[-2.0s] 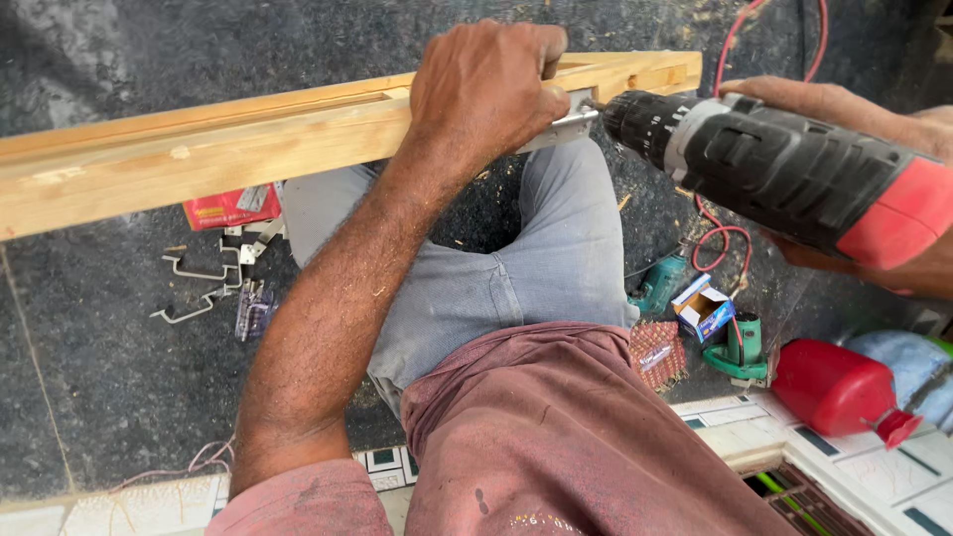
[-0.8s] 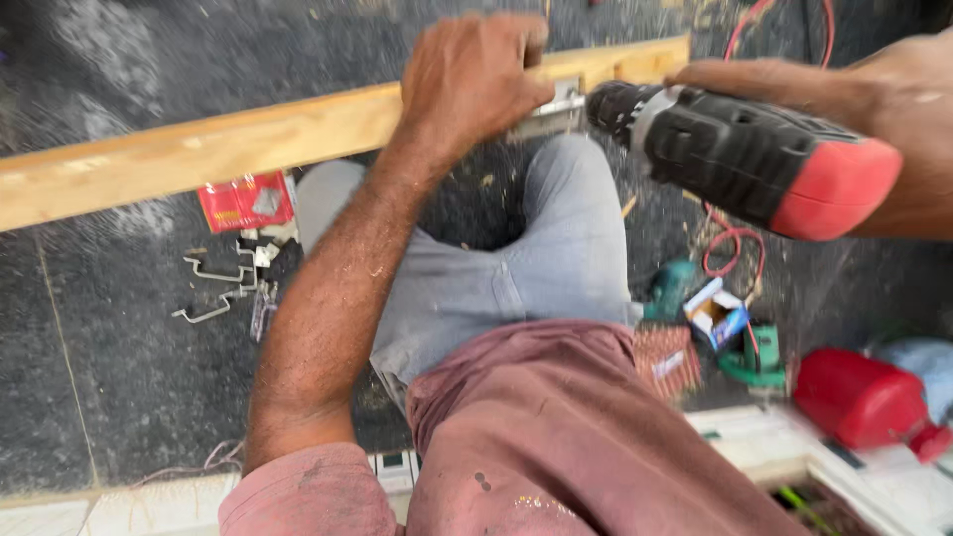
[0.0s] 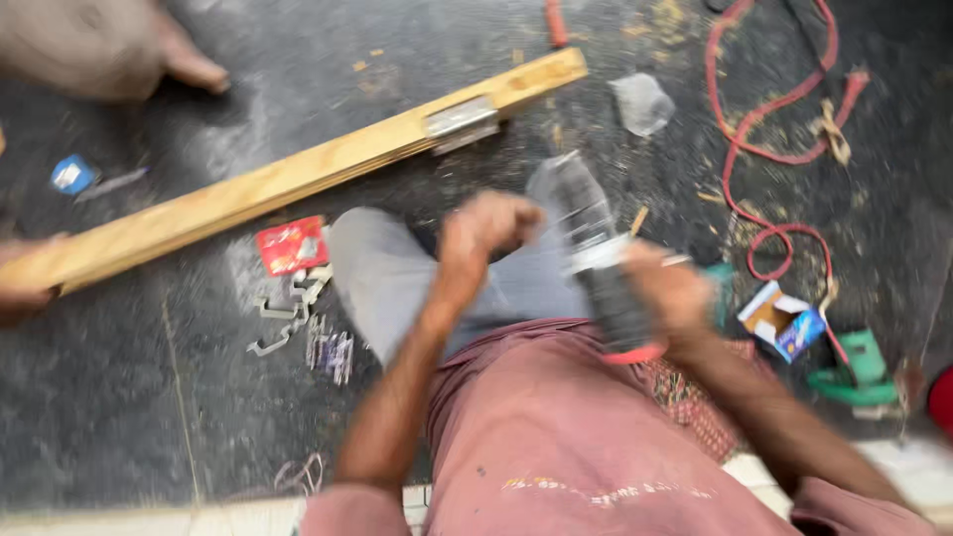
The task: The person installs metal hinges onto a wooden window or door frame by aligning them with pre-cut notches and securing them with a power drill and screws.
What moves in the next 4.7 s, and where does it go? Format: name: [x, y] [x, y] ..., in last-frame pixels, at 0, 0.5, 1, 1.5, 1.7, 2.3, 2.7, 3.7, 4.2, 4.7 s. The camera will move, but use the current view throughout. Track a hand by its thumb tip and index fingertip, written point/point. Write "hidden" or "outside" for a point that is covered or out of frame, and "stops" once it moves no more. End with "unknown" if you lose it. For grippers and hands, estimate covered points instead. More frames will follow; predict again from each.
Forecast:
black and red cordless drill: [608, 283] [518, 295] [507, 269] [518, 275] [519, 276] [521, 297] [523, 308] [524, 313] [533, 297] [655, 254]
small metal screw: hidden hidden hidden hidden hidden hidden hidden [528, 231] [460, 159] [512, 143]
left hand: [501, 217]/[523, 215] [501, 242]/[504, 245] [500, 221]/[501, 228] [510, 219]/[508, 223] [512, 223]/[510, 227] [531, 254]/[523, 251] [543, 281]/[529, 253] [548, 288]/[530, 266] [529, 239]/[526, 237] [514, 190]/[423, 131]
right hand: [624, 268]/[628, 239] [618, 185]/[619, 182] [600, 130]/[605, 129] [619, 128]/[625, 127] [629, 134]/[631, 131] [617, 184]/[610, 168] [564, 197]/[555, 179] [531, 234]/[525, 192] [570, 322]/[563, 268] [631, 300]/[658, 213]

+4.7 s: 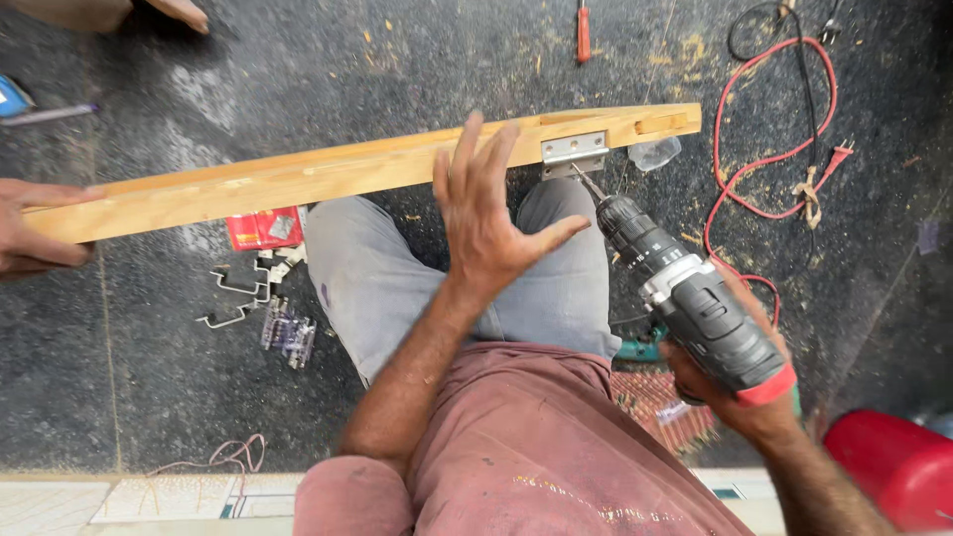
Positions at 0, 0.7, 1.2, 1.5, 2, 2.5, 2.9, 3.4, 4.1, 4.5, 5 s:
black and red cordless drill: [703, 313] [712, 278] [707, 273] [708, 275] [708, 260] [777, 225] [806, 262] [788, 249] [712, 161] [651, 338] [553, 332]
wooden window frame: [328, 176] [338, 181] [344, 180] [344, 182] [350, 183] [364, 189] [376, 180] [382, 179] [336, 180] [348, 165] [348, 165]
small metal screw: [576, 168] [562, 168] [563, 167] [563, 166] [564, 161] [598, 161] [613, 174] [605, 165] hidden hidden hidden
left hand: [579, 219]/[507, 137] [586, 212]/[504, 109] [585, 208]/[504, 110] [584, 209]/[505, 110] [584, 208]/[520, 110] [532, 170]/[523, 134] [525, 161]/[522, 128] [525, 156]/[524, 128] [529, 158]/[520, 118] [566, 272]/[594, 255] [559, 297]/[549, 299]
right hand: [665, 353]/[716, 273] [685, 331]/[697, 245] [681, 329]/[703, 232] [680, 331]/[704, 233] [688, 318]/[705, 205] [767, 251]/[757, 171] [813, 276]/[775, 205] [810, 291]/[742, 182] [754, 223]/[706, 125] [665, 348]/[666, 310] [643, 215]/[646, 207]

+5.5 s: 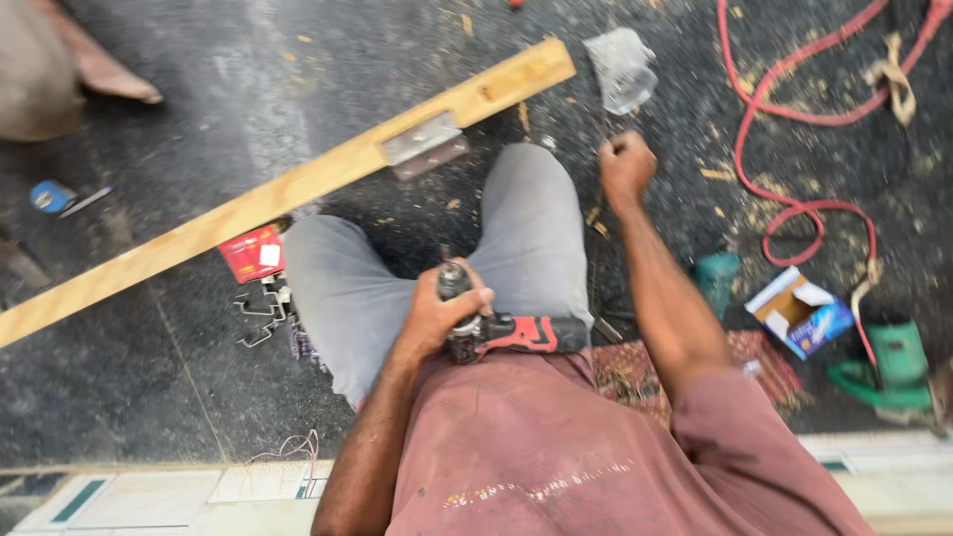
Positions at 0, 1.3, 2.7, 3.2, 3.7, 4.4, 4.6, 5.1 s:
black and red cordless drill: [484, 328] [475, 338] [637, 350] [649, 361] [654, 311] [688, 204] [685, 225] [696, 209]
small metal screw: hidden [454, 265] [499, 217] hidden hidden hidden hidden hidden
left hand: [488, 292]/[478, 295] [492, 307]/[478, 301] [481, 237]/[507, 219] [440, 189]/[440, 188] [472, 154]/[454, 133] outside [438, 4]/outside [411, 17]/[414, 15]
right hand: [606, 143]/[613, 144] [456, 274]/[451, 228] [615, 397]/[648, 308] [622, 404]/[667, 336] [625, 342]/[642, 310] [657, 241]/[667, 215] [660, 256]/[681, 215] [656, 240]/[682, 199]

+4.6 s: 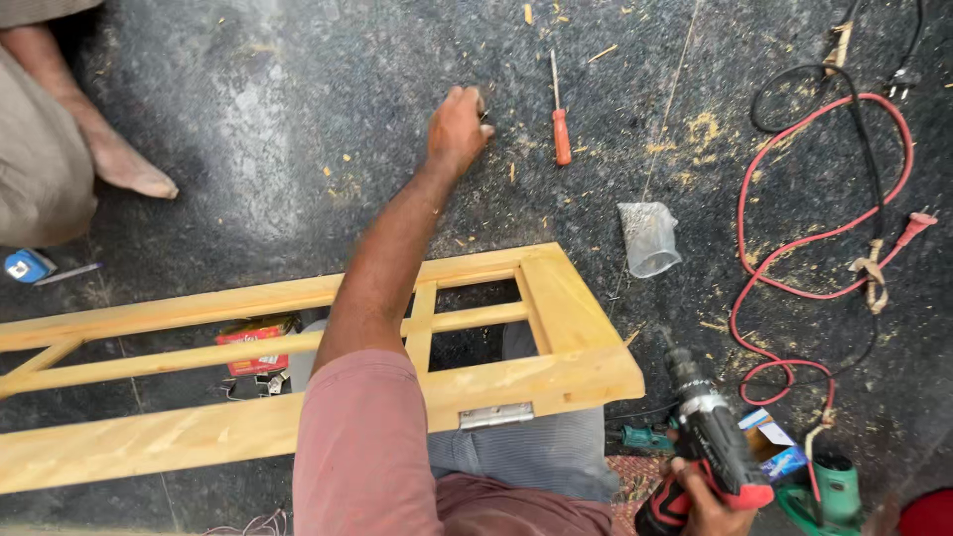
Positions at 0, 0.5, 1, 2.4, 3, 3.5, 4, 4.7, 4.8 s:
black and red cordless drill: [712, 439] [734, 447] outside outside outside outside [743, 517] [758, 523] [757, 521]
small metal screw: hidden hidden [493, 469] [526, 457] [515, 453] [522, 450] [553, 432] [556, 453] [557, 452]
left hand: [495, 127]/[479, 107] [473, 163]/[475, 160] [441, 453]/[461, 443] [529, 447]/[559, 428] [534, 446]/[556, 420] [538, 445]/[562, 420] outside outside outside
right hand: [683, 464]/[709, 425] [692, 479]/[723, 441] outside outside outside outside outside/[701, 519] outside/[621, 454] outside/[622, 451]

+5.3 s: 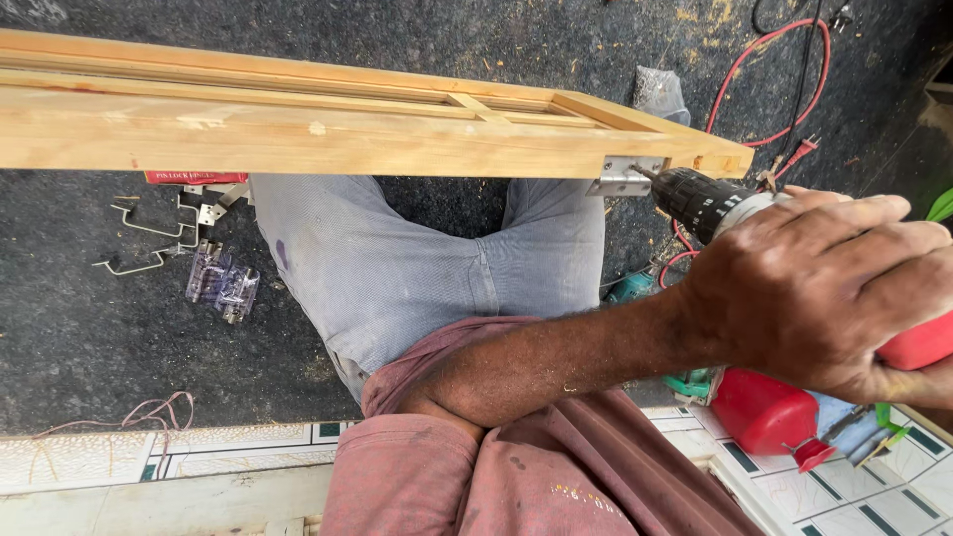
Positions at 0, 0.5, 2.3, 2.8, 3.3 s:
black and red cordless drill: [774, 238] [759, 200] [651, 368] stops
wooden window frame: [328, 116] [328, 116] [611, 116] [642, 107] [642, 106]
left hand: outside/[948, 253] [925, 323]/[923, 192] [596, 107]/[583, 72] [607, 110]/[594, 72] [608, 104]/[597, 67]
right hand: [763, 281]/[753, 162] [781, 285]/[764, 167] [667, 223]/[674, 208] unknown

